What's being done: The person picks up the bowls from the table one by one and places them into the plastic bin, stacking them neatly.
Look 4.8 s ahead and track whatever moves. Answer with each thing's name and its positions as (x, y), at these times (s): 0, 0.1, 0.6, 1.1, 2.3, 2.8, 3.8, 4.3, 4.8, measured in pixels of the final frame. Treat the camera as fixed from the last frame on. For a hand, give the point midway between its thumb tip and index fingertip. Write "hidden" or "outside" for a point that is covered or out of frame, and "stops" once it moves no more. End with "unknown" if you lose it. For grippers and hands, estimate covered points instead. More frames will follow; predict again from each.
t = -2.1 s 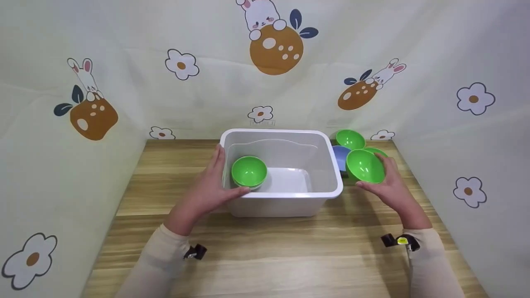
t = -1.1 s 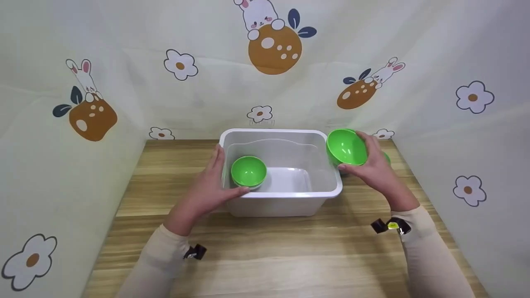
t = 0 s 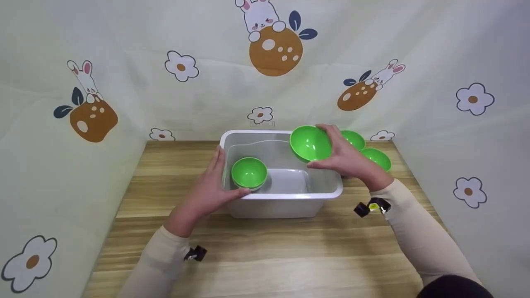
green plastic bowl: (311, 144) (309, 143) (298, 138) (285, 135) (258, 145) (252, 155) (247, 168) stops
right hand: (308, 148) (306, 148) (295, 143) (282, 140) (254, 147) (249, 158) (245, 171) stops

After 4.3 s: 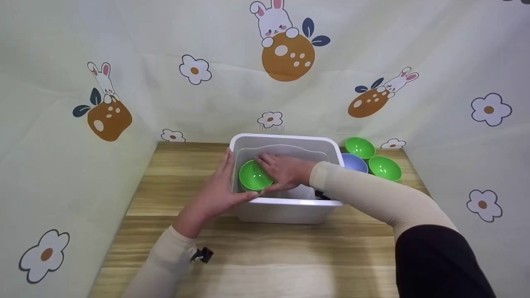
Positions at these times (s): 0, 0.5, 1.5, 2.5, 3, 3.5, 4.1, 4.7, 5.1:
right hand: (254, 177) (255, 178) (283, 151) (363, 172) (368, 179) (385, 175) stops

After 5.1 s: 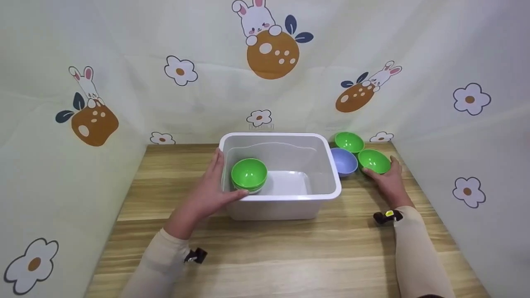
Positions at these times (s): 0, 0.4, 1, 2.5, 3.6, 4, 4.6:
green plastic bowl: (373, 161) (373, 161) (373, 162) (361, 144) (333, 137) (319, 139) (299, 143)
right hand: (376, 165) (374, 165) (372, 166) (362, 147) (332, 140) (318, 142) (299, 146)

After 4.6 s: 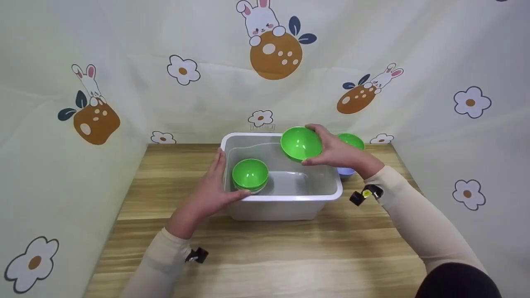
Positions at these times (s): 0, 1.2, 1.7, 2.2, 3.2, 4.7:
green plastic bowl: (301, 144) (268, 150) (258, 154) (253, 162) (246, 168) (250, 171)
right hand: (300, 147) (268, 152) (258, 157) (251, 164) (246, 171) (250, 173)

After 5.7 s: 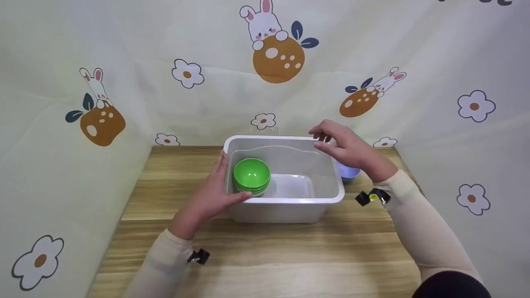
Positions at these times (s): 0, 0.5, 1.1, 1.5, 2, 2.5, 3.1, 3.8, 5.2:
blue plastic bowl: (348, 171) (348, 171) (348, 171) (348, 171) (348, 171) (348, 166) (348, 167) (347, 166) (359, 152)
right hand: (308, 143) (339, 151) (350, 159) (350, 162) (348, 165) (347, 169) (345, 170) (342, 170) (360, 157)

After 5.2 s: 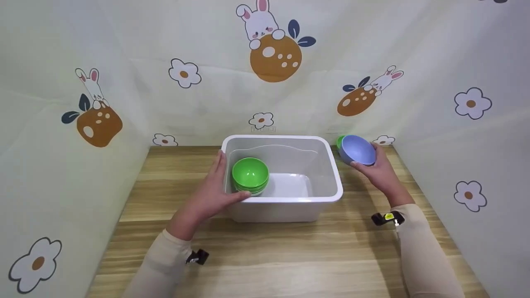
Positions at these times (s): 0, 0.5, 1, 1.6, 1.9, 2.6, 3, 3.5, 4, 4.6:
blue plastic bowl: (357, 151) (355, 145) (343, 142) (323, 140) (311, 139) (290, 138) (276, 144) (264, 146) (256, 156) (250, 165)
right hand: (358, 155) (356, 148) (344, 146) (323, 144) (311, 143) (289, 142) (276, 147) (265, 150) (257, 160) (251, 167)

